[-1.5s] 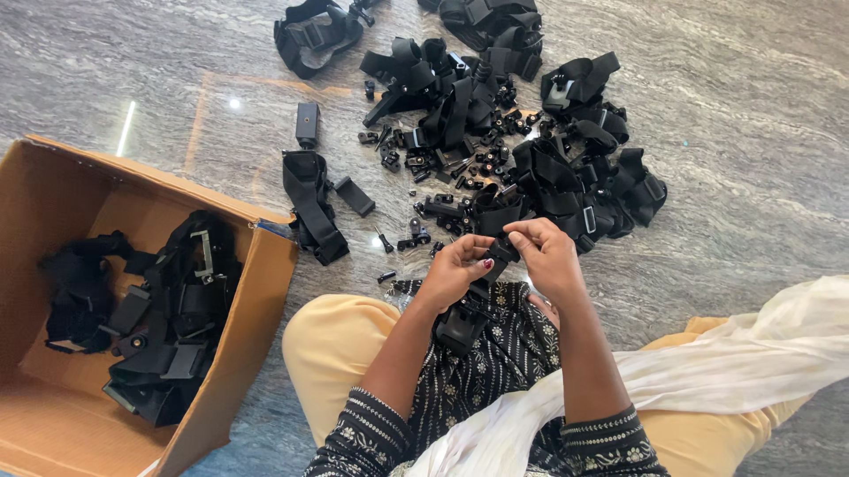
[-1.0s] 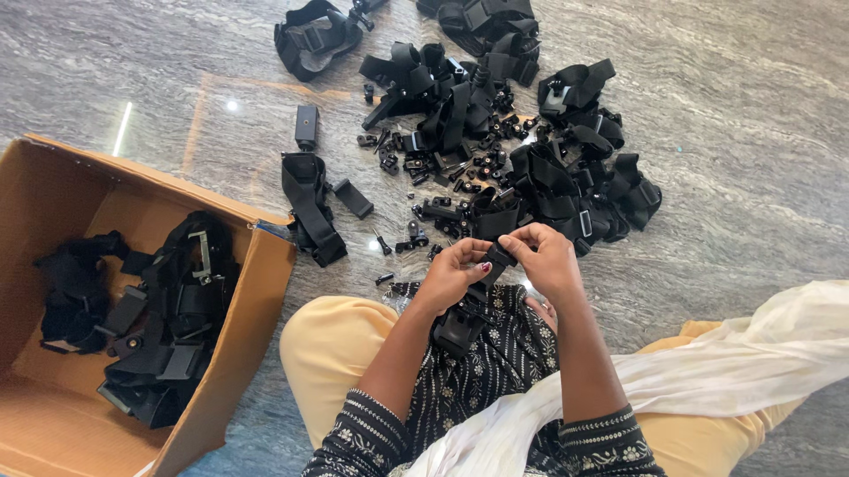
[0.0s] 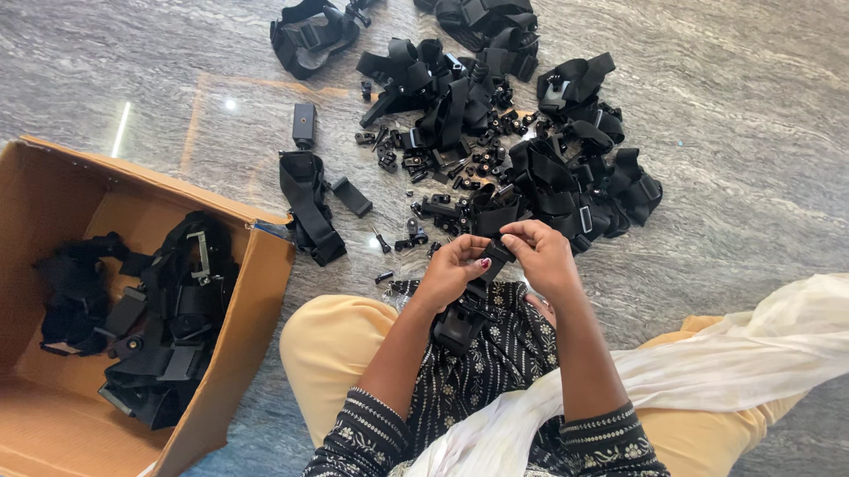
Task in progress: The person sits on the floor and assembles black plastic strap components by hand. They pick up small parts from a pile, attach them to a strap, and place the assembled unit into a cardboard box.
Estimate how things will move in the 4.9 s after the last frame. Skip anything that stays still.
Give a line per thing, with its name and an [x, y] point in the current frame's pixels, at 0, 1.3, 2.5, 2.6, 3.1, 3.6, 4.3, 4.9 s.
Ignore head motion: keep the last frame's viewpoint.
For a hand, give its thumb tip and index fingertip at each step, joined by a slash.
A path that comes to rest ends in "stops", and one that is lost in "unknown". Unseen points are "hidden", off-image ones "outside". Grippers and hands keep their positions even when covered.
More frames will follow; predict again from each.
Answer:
black head strap with phone clamp: [474, 295] [471, 297] [477, 294] [481, 292] [486, 285] [515, 275] [476, 215] [471, 239]
left hand: [488, 263]/[492, 247] [489, 268]/[491, 251] [495, 280]/[505, 266] [493, 280]/[502, 268] [485, 263]/[487, 247] [524, 262]/[535, 232] [458, 173]/[479, 179] [455, 190]/[487, 209]
right hand: [503, 236]/[503, 232] [504, 238]/[511, 239] [509, 253]/[529, 268] [510, 253]/[529, 269] [515, 287]/[516, 261] [522, 293]/[523, 272] [501, 245]/[504, 221] [493, 240]/[496, 250]

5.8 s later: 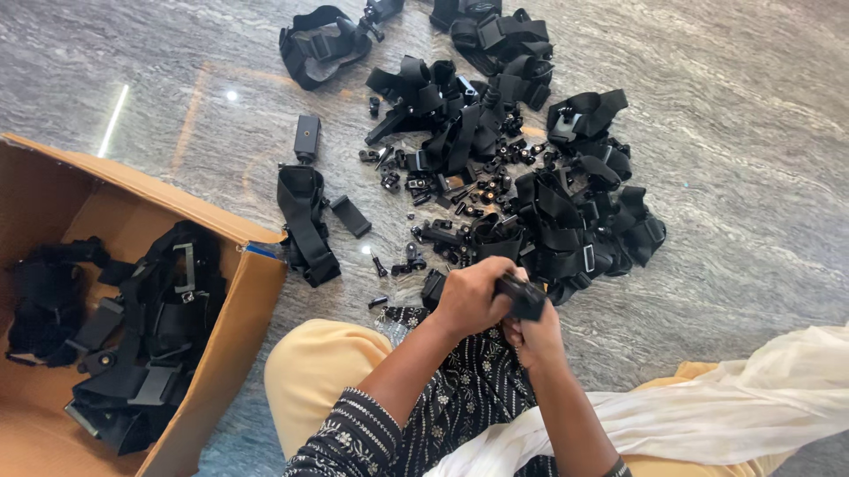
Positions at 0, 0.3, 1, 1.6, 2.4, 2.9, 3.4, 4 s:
black head strap with phone clamp: [504, 291] [485, 270] [497, 285] [490, 288] [468, 271] [506, 267] [503, 274] [499, 279]
left hand: [512, 285]/[508, 268] [483, 259]/[477, 245] [506, 272]/[492, 263] [495, 268]/[489, 258] [461, 233]/[469, 258] [510, 268]/[495, 259] stops
right hand: [522, 285]/[515, 306] [497, 262]/[489, 288] [494, 272]/[488, 291] [515, 255]/[504, 289] [482, 253]/[495, 280] [518, 278]/[504, 304] stops

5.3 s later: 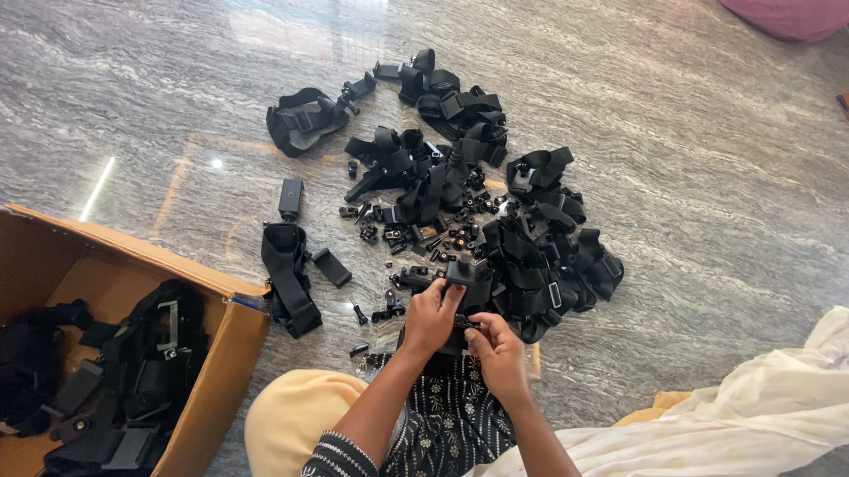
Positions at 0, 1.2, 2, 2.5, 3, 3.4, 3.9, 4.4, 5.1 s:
black head strap with phone clamp: [458, 315] [454, 315] [456, 329] stops
left hand: [464, 285]/[456, 294] [452, 277]/[448, 298] [454, 280]/[449, 316] [454, 280]/[461, 311] [456, 281]/[457, 316] [456, 281]/[449, 319] stops
right hand: [469, 330]/[469, 321] [478, 336]/[482, 316] stops

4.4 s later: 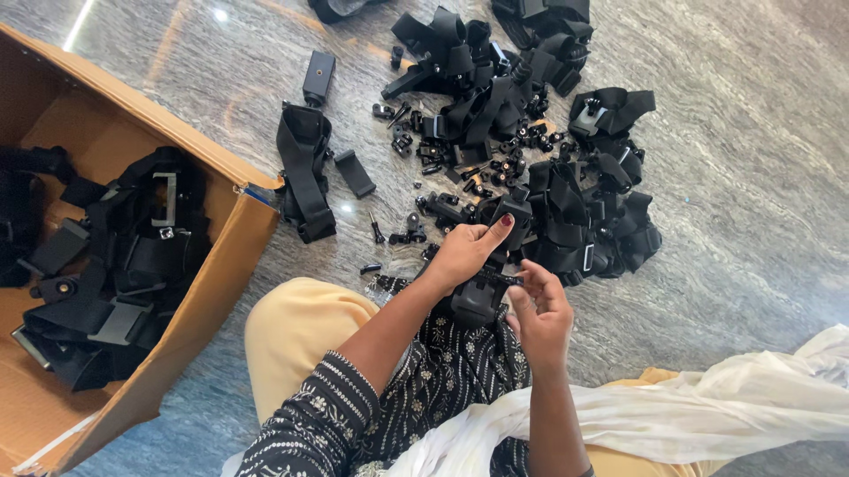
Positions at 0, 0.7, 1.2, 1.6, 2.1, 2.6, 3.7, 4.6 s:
black head strap with phone clamp: [486, 276] [489, 276] [488, 274] [489, 276] [495, 281] [480, 296] [484, 286] [481, 277]
left hand: [508, 220]/[482, 257] [510, 219]/[483, 256] [509, 218]/[482, 256] [509, 217]/[486, 258] [519, 227]/[497, 252] [523, 244]/[501, 273] [514, 239]/[496, 260] [503, 222]/[496, 248]
right hand: [512, 289]/[521, 269] [512, 289]/[522, 270] [509, 290]/[522, 269] [510, 287]/[521, 267] [522, 280]/[519, 275] [506, 291]/[524, 307] [510, 271]/[519, 298] [510, 284]/[517, 277]

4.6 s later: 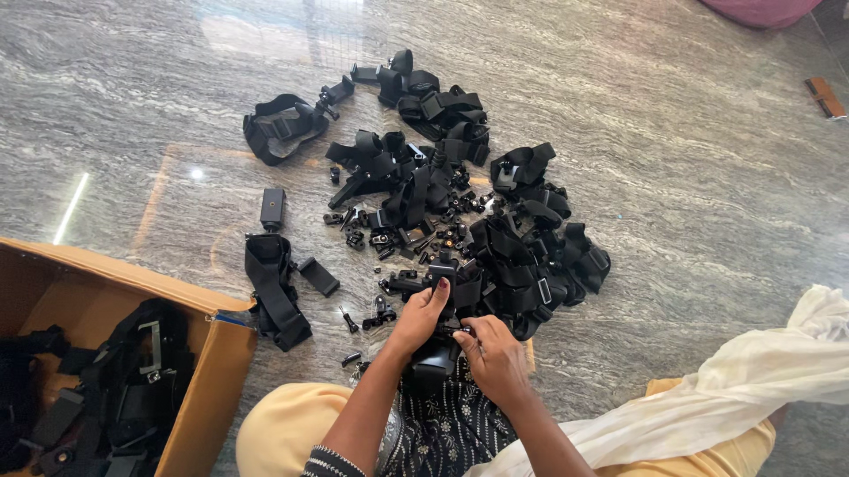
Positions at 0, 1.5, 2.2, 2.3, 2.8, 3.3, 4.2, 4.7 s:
black head strap with phone clamp: [439, 337] [449, 330] [453, 325] [453, 324] [456, 329] [469, 323] [490, 273] [514, 201]
left hand: [444, 282]/[451, 307] [451, 291]/[449, 303] [419, 279]/[449, 294] [416, 278]/[450, 296] [439, 284]/[438, 309] [437, 287]/[443, 293] [374, 268]/[405, 275] [374, 269]/[394, 263]
right hand: [458, 333]/[466, 325] [469, 317]/[478, 338] [471, 312]/[458, 316] [468, 312]/[459, 318] [467, 317]/[475, 334] [470, 327]/[464, 307] [473, 316]/[466, 299] [467, 258]/[448, 253]

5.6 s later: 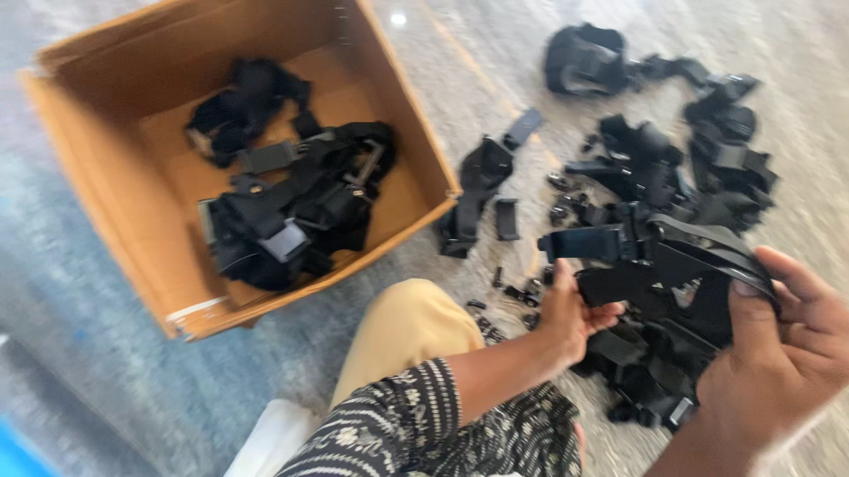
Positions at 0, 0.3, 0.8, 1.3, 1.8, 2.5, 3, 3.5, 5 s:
black head strap with phone clamp: [670, 272] [565, 215] [362, 181] stops
black head strap with phone clamp: [482, 184] [482, 184] [482, 184] [482, 184] [482, 184] [523, 223] [568, 355] [559, 435] outside
left hand: [561, 265]/[603, 289] [570, 263]/[595, 279] [569, 257]/[598, 280] [575, 254]/[594, 271] [590, 242]/[601, 255] [585, 238]/[594, 248] [516, 288]/[518, 298] [563, 373]/[573, 375] outside
right hand: [740, 278]/[771, 254] [619, 240]/[639, 199] [443, 358]/[434, 308] [577, 371]/[567, 354] [497, 293]/[504, 265] [571, 300]/[563, 288] [651, 447]/[638, 424] outside outside

